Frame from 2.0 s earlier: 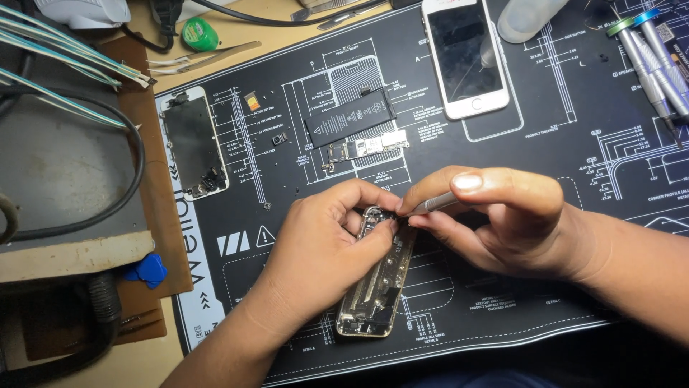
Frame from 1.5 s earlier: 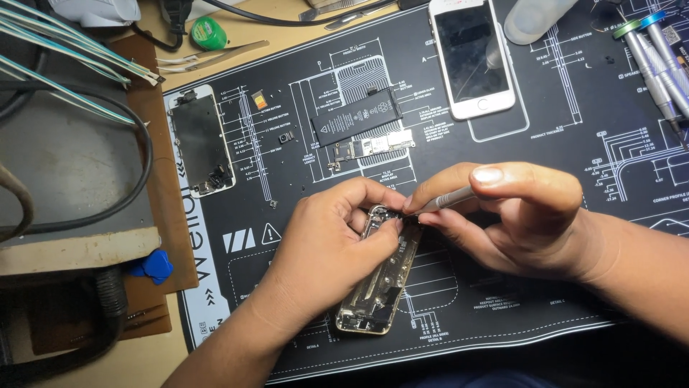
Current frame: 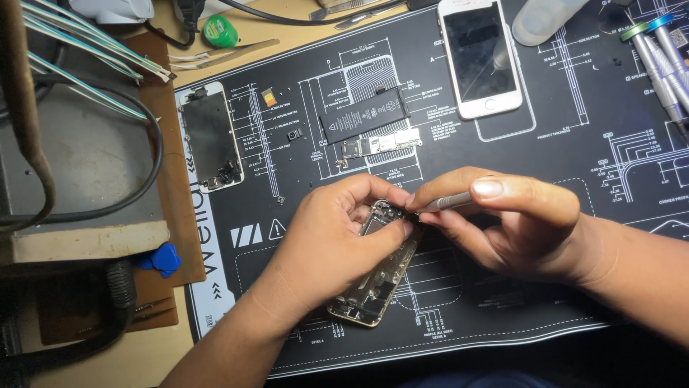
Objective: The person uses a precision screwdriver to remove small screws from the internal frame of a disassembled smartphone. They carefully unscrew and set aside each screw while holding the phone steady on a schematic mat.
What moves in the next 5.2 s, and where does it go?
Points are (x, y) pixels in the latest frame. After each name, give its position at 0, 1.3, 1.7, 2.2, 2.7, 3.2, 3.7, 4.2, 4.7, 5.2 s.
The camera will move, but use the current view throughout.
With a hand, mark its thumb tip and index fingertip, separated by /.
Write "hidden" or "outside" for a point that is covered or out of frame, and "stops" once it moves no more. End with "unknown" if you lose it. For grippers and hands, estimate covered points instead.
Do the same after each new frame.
open gold phone housing: (377, 265) (389, 256) (410, 265) (409, 267) (406, 268) (411, 259) (413, 256) (405, 263) (398, 264) (401, 268)
red-capped precision screwdriver: (453, 200) (458, 183) (460, 177) (458, 179) (459, 181) (469, 185) (460, 194) (452, 188) stops
left hand: (411, 226)/(410, 211) (410, 213)/(401, 198) (424, 219)/(417, 202) (421, 221)/(414, 202) (421, 224)/(411, 205) (421, 210)/(411, 190) (418, 205)/(412, 190) (409, 207)/(402, 196) (408, 205)/(400, 194) (399, 207)/(403, 199)
right hand: (436, 214)/(489, 184) (425, 216)/(411, 218) (430, 209)/(445, 220) (425, 215)/(441, 223) (424, 214)/(431, 226) (431, 199)/(437, 214) (435, 199)/(432, 204) (428, 205)/(432, 216) (425, 202)/(414, 211) (425, 205)/(424, 223)

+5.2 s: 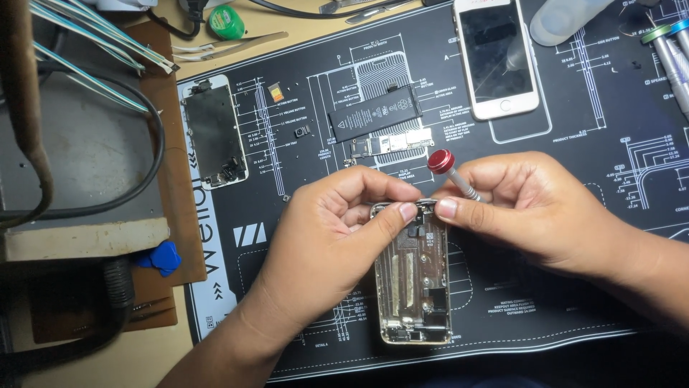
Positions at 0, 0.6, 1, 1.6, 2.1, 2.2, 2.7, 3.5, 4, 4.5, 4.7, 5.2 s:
open gold phone housing: (412, 273) (416, 263) (421, 269) (420, 269) (413, 272) (412, 272) (411, 267) (418, 275) (412, 272) (426, 277) stops
red-capped precision screwdriver: (466, 189) (480, 178) (478, 180) (474, 181) (472, 191) (471, 193) (473, 186) (484, 189) (487, 194) (478, 182) (476, 180) (463, 196)
left hand: (413, 210)/(416, 202) (409, 210)/(420, 202) (408, 212)/(418, 206) (411, 206)/(405, 190) (420, 215)/(417, 205) (421, 218)/(418, 207) (416, 208)/(416, 200) (419, 214)/(421, 202) (422, 216)/(421, 205) (419, 211)/(424, 201) (419, 209)/(426, 201) (406, 224)/(418, 219)
right hand: (438, 208)/(435, 227) (443, 199)/(428, 212) (440, 205)/(423, 210) (440, 207)/(420, 209) (437, 218)/(426, 225) (436, 219)/(425, 224) (439, 210)/(423, 214) (444, 218)/(438, 227) (443, 223)/(447, 238) (443, 208)/(431, 216) (444, 205)/(431, 218) (435, 220)/(428, 227)

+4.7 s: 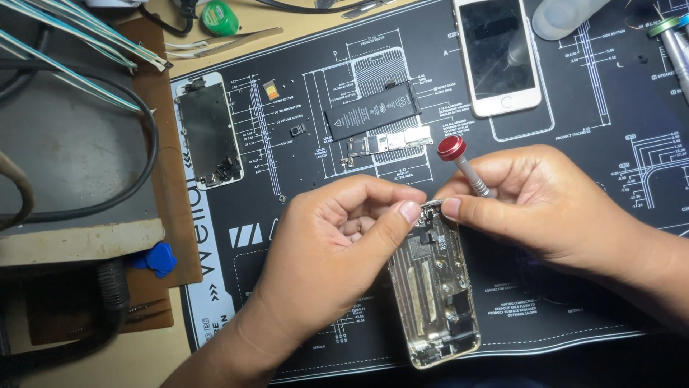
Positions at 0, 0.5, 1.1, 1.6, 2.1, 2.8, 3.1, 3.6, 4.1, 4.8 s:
open gold phone housing: (431, 285) (428, 283) (436, 293) (447, 284) (420, 260) (416, 261) (411, 257) (409, 258) stops
red-capped precision screwdriver: (476, 180) (463, 197) (464, 203) (464, 190) (470, 179) (469, 180) stops
left hand: (416, 211)/(424, 203) (403, 226)/(415, 221) (404, 223)/(398, 233) (403, 219)/(417, 216) (394, 214)/(402, 210) (397, 214)/(405, 210) (405, 211)/(401, 203) (403, 209)/(394, 208) (392, 212)/(390, 215) (308, 180)/(291, 182)
right hand: (443, 206)/(430, 219) (434, 221)/(427, 228) (430, 222)/(446, 244) (431, 208)/(442, 232) (435, 199)/(428, 209) (435, 202)/(422, 208) (434, 201)/(425, 206) (432, 201)/(418, 205) (429, 209)/(424, 219) (432, 208)/(423, 213)

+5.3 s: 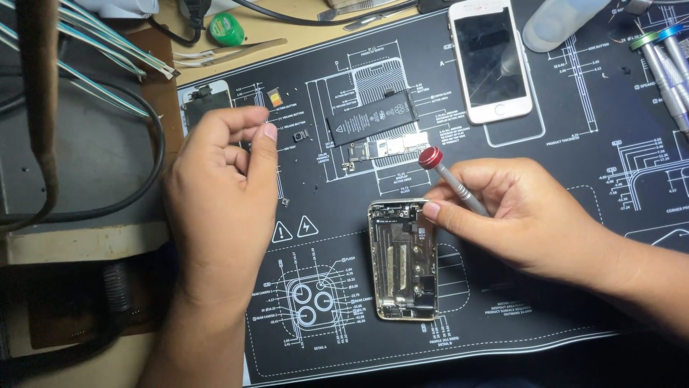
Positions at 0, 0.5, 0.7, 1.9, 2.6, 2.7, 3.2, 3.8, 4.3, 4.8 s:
open gold phone housing: (403, 260) (418, 266) (421, 269) (409, 266) (401, 272) (402, 270) (407, 268) (401, 271) (400, 283) (414, 276)
red-capped precision screwdriver: (459, 188) (459, 183) (459, 184) (457, 193) (458, 198) (456, 197) (459, 196) (460, 194) (460, 203) (465, 192)
left hand: (264, 130)/(264, 120) (394, 202)/(401, 198) (400, 212)/(403, 206) (424, 220)/(416, 211) (409, 212)/(408, 205) (407, 212)/(410, 207) (411, 214)/(413, 206) (405, 208)/(408, 199) (405, 215)/(414, 216) (405, 216)/(418, 200)
right hand: (427, 211)/(420, 218) (431, 199)/(431, 219) (429, 201)/(431, 221) (427, 217)/(421, 219) (431, 221)/(405, 209) (428, 218)/(406, 212) (429, 213)/(413, 211) (430, 217)/(416, 218) (431, 225)/(408, 218) (432, 216)/(421, 217)

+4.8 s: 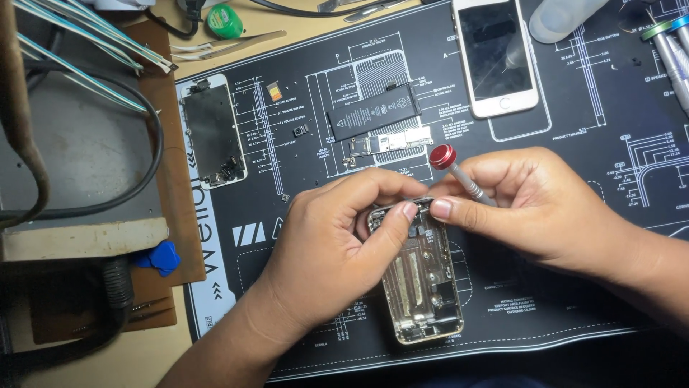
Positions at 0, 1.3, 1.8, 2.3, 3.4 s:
open gold phone housing: (417, 272) (473, 261) (471, 265) (466, 263) (435, 260)
red-capped precision screwdriver: (469, 185) (485, 177) (489, 184) (490, 180) (470, 189)
left hand: (408, 211)/(422, 194) (442, 224)/(452, 196) (440, 223)/(441, 211) (439, 222)/(437, 211) (404, 209)/(410, 200)
right hand: (435, 211)/(424, 212) (448, 205)/(450, 206) (449, 205)/(461, 217) (448, 206)/(457, 213) (441, 217)/(421, 200)

